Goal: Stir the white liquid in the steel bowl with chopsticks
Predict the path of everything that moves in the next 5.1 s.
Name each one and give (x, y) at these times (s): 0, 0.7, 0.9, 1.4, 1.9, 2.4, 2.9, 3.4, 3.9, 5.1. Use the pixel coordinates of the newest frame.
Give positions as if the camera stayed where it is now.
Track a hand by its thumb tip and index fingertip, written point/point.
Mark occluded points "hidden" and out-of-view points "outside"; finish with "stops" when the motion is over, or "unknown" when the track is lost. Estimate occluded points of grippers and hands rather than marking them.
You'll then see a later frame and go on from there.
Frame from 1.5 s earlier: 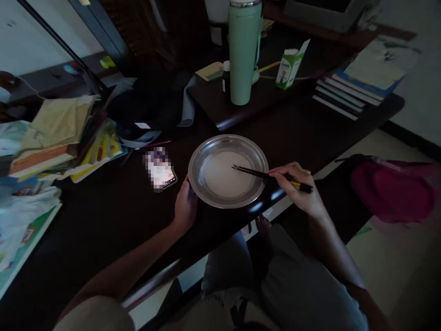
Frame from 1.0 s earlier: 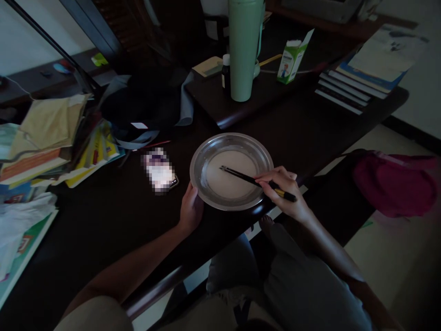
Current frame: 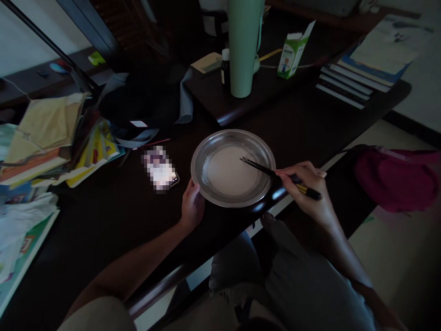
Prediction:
pair of black chopsticks with gold bands: (280, 177) (265, 177) (285, 180) (263, 188) (293, 182) (258, 181) (297, 189) (258, 181) (294, 192) (269, 193)
right hand: (279, 174)/(274, 178) (264, 176)/(259, 178) (283, 177)/(278, 180) (261, 186)/(257, 190) (291, 177)/(286, 181) (257, 179)/(252, 183) (290, 184)/(285, 187) (258, 179)/(253, 182) (288, 187)/(283, 190) (267, 188)/(262, 192)

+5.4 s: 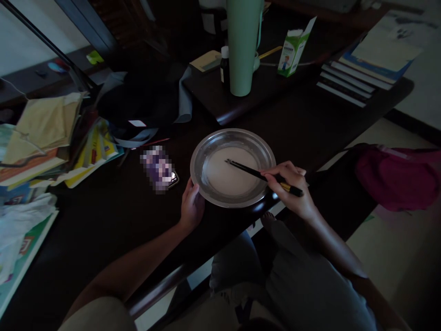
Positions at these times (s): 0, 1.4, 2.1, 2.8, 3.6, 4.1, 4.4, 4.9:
pair of black chopsticks with gold bands: (264, 177) (297, 185) (275, 179) (264, 187) (282, 194) (283, 179) (295, 194) (263, 177)
right hand: (265, 175)/(260, 178) (292, 182)/(286, 184) (274, 175)/(269, 178) (262, 184)/(257, 187) (279, 188)/(273, 193) (280, 176)/(275, 178) (289, 188)/(282, 192) (262, 175)/(257, 178)

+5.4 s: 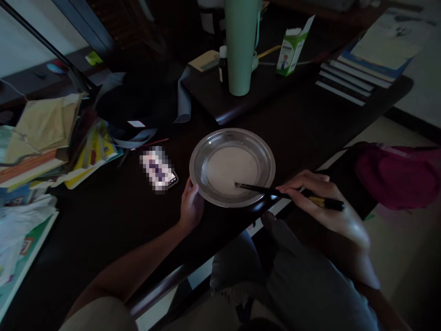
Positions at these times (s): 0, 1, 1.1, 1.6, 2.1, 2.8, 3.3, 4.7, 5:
pair of black chopsticks with gold bands: (289, 195) (285, 195) (273, 193) (279, 177) (273, 191) (287, 191) (263, 177) (292, 189) (268, 187)
right hand: (284, 188)/(278, 192) (280, 189)/(275, 195) (271, 188)/(265, 192) (278, 173)/(273, 176) (271, 186)/(266, 190) (284, 185)/(279, 189) (263, 174)/(258, 178) (287, 183)/(282, 188) (267, 182)/(262, 187)

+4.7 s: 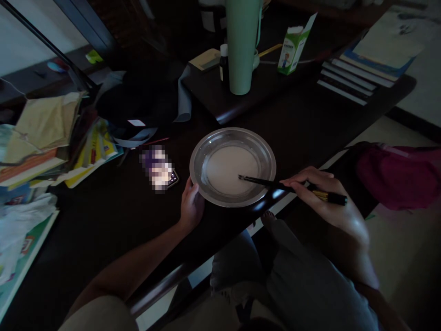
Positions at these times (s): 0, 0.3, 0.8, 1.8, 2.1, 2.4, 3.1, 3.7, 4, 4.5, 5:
pair of black chopsticks with gold bands: (293, 188) (269, 187) (284, 177) (287, 178) (283, 191) (259, 181) (284, 192) (278, 174) (288, 190) (266, 173) (288, 191)
right hand: (288, 182)/(283, 187) (268, 182)/(263, 186) (283, 173)/(278, 177) (285, 173)/(279, 177) (279, 185)/(275, 190) (259, 178)/(254, 181) (281, 187)/(275, 191) (278, 170)/(272, 174) (284, 184)/(279, 189) (265, 171)/(261, 175) (285, 186)/(280, 190)

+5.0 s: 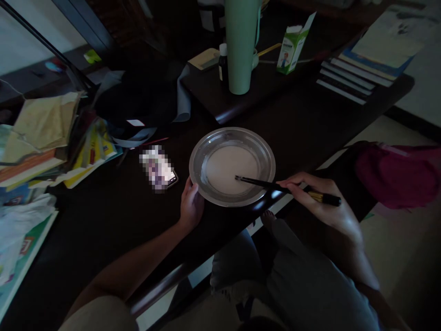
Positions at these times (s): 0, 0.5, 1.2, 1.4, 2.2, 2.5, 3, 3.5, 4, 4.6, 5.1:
pair of black chopsticks with gold bands: (288, 189) (268, 172) (261, 181) (266, 173) (265, 174) (290, 177) (264, 182) (290, 180) (267, 182) (295, 185) (266, 177)
right hand: (284, 184)/(279, 189) (268, 171)/(263, 173) (260, 179)/(256, 182) (266, 172)/(261, 174) (266, 172)/(262, 175) (288, 172)/(283, 177) (262, 179)/(258, 183) (288, 174)/(282, 179) (265, 178)/(261, 183) (290, 178)/(286, 185) (266, 173)/(261, 178)

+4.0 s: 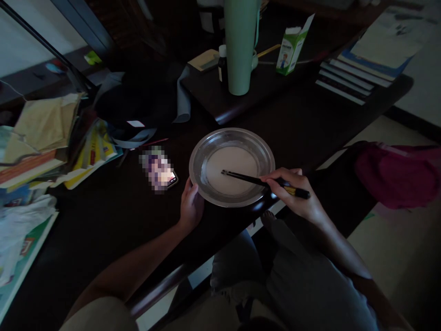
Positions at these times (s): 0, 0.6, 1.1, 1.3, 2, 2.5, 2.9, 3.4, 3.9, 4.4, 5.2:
pair of black chopsticks with gold bands: (266, 183) (294, 186) (265, 178) (275, 172) (267, 180) (296, 184) (263, 182) (289, 180) (264, 182) (290, 182) (284, 175)
right hand: (264, 179)/(260, 184) (289, 179)/(285, 186) (265, 173)/(260, 178) (275, 169)/(271, 173) (266, 176)/(262, 181) (291, 177)/(287, 182) (262, 177)/(259, 183) (286, 173)/(282, 180) (264, 178)/(260, 183) (286, 175)/(281, 181) (282, 170)/(278, 176)

